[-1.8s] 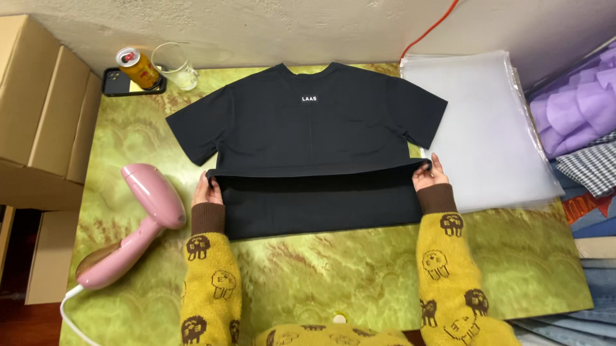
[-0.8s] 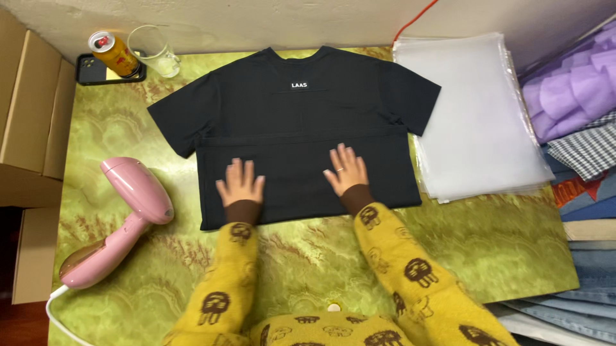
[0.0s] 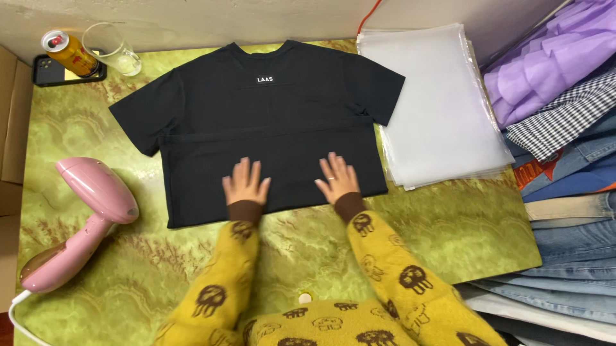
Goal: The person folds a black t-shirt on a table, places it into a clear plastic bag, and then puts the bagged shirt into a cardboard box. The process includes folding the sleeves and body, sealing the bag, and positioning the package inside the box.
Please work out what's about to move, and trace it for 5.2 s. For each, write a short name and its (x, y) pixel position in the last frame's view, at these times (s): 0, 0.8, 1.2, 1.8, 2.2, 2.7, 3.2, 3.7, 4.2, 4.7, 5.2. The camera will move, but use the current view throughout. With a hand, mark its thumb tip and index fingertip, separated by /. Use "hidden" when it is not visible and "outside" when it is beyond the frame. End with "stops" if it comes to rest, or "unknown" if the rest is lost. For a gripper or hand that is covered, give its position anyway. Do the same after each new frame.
black t-shirt: (269, 134) (269, 134) (278, 131) (272, 131) (277, 127) (279, 128) (297, 132) (305, 131) (308, 145) (310, 179) (309, 175)
left hand: (268, 181)/(258, 163) (182, 171)/(163, 162) (172, 147)/(153, 154) (174, 114)/(171, 98) (179, 165)/(153, 157) (194, 171)/(190, 169) (236, 167)/(229, 161) (262, 165)/(255, 162) (249, 184)/(253, 184) (261, 171)/(259, 162) (265, 148)/(257, 137)
right hand: (318, 182)/(322, 160) (324, 166)/(326, 149) (269, 174)/(273, 154) (234, 141)/(237, 130) (208, 136)/(223, 133) (181, 126)/(209, 126) (241, 89)/(258, 76) (299, 127)/(315, 120) (309, 157)/(315, 150) (313, 186)/(317, 179) (297, 156)/(302, 155)

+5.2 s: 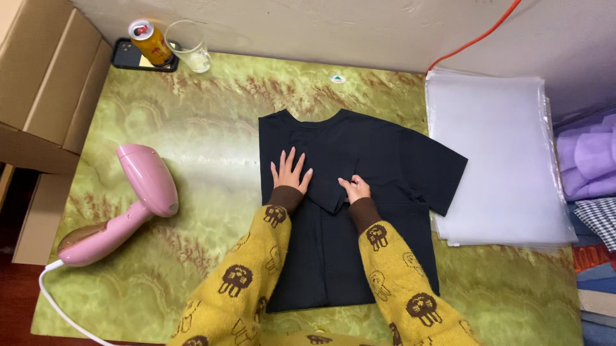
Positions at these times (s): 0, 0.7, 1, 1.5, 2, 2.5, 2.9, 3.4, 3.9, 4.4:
black t-shirt: (346, 202) (339, 201) (342, 203) (324, 202) (318, 205) (315, 209) (311, 210) stops
left hand: (311, 169)/(305, 155) (325, 162)/(315, 140) (303, 169)/(296, 153) (282, 179)/(275, 160) (264, 159)/(257, 149) (269, 161)/(270, 152) (252, 164)/(248, 153) (286, 176)/(287, 156) (283, 170)/(290, 156) (281, 170)/(288, 155)
right hand: (338, 180)/(342, 180) (337, 184)/(343, 183) (333, 184)/(344, 180) (303, 190)/(324, 174) (258, 199)/(255, 178) (276, 199)/(277, 193) (270, 205)/(273, 191) (275, 205)/(275, 199) (283, 197)/(286, 190) (275, 197)/(279, 195)

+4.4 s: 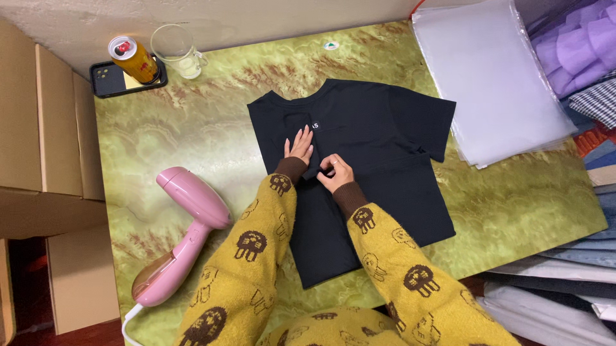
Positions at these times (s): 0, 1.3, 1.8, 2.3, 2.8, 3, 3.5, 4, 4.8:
black t-shirt: (347, 177) (346, 176) (348, 176) (353, 166) (350, 167) (346, 164) (351, 165) (343, 165) (327, 169)
left hand: (312, 147)/(313, 131) (318, 145)/(313, 129) (315, 155)/(304, 140) (329, 168)/(308, 143) (385, 177)/(378, 176) (413, 184)/(402, 187) (418, 179)/(406, 181) (415, 178)/(402, 170) (352, 190)/(344, 188)
right hand: (320, 173)/(325, 169) (324, 181)/(331, 182) (334, 177)/(325, 170) (352, 182)/(337, 172) (429, 200)/(441, 183) (415, 202)/(424, 188) (412, 180)/(410, 177) (428, 133)/(439, 133) (330, 113)/(330, 98)

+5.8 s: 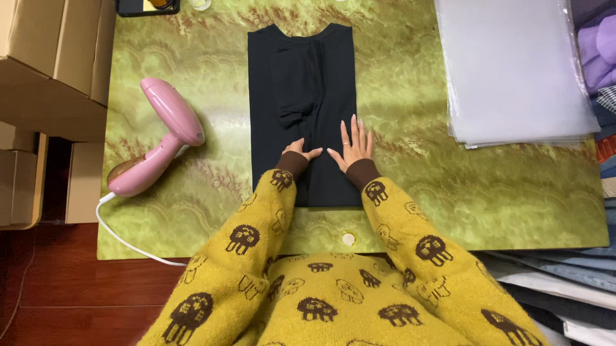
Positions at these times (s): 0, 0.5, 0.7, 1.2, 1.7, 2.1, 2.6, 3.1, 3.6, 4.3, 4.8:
black t-shirt: (303, 113) (303, 113) (304, 115) (302, 115) (303, 118) (304, 118) (324, 143) (334, 151) (341, 157) (340, 157) (337, 153)
left hand: (318, 147)/(305, 139) (303, 147)/(296, 145) (302, 166)/(295, 158) (308, 184)/(302, 159) (314, 158)/(306, 160) (296, 147)/(290, 140) (298, 156)/(302, 161) (319, 128)/(308, 123) (333, 129)/(324, 128) (332, 133)/(324, 127) (324, 136)/(319, 133)
right hand: (328, 150)/(342, 123) (322, 162)/(330, 138) (323, 163)/(331, 138) (324, 161)/(331, 137) (315, 197)/(328, 155) (345, 164)/(348, 145) (354, 162)/(360, 156) (367, 149)/(369, 145) (387, 141)/(390, 133) (373, 143)/(377, 125) (394, 111)/(405, 90)

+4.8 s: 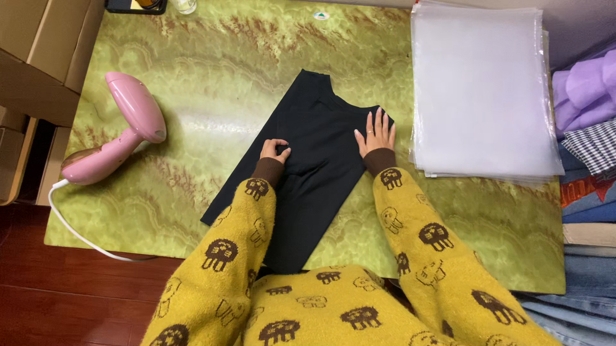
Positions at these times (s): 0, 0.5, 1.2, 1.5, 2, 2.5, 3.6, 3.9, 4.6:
left hand: (289, 148)/(285, 145) (304, 166)/(298, 166) (301, 163)/(292, 167) (302, 182)/(294, 183) (299, 187)/(292, 187) (294, 182)/(286, 184) (294, 193)/(284, 194) (291, 184)/(285, 188) (279, 178)/(270, 181)
right hand: (356, 132)/(370, 112) (323, 153)/(330, 133) (332, 163)/(342, 146) (322, 186)/(326, 165) (313, 193)/(321, 165) (310, 199)/(318, 173) (306, 207)/(304, 189) stops

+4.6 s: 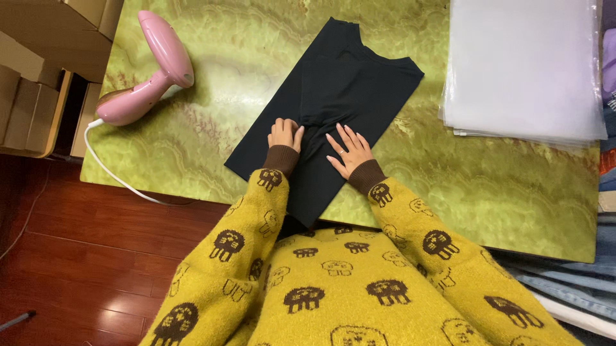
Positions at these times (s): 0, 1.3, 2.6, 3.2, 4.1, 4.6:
black t-shirt: (325, 120) (325, 119) (325, 113) (332, 111) (332, 106) (336, 106)
left hand: (303, 127)/(295, 130) (306, 146)/(306, 143) (322, 131)/(311, 133) (311, 89)/(305, 85) (380, 104)/(371, 86) (359, 101)/(357, 93)
right hand: (328, 158)/(327, 136) (320, 166)/(311, 151) (342, 126)/(368, 99) (351, 122)/(359, 102) (372, 115)/(376, 96) (365, 89)/(370, 91)

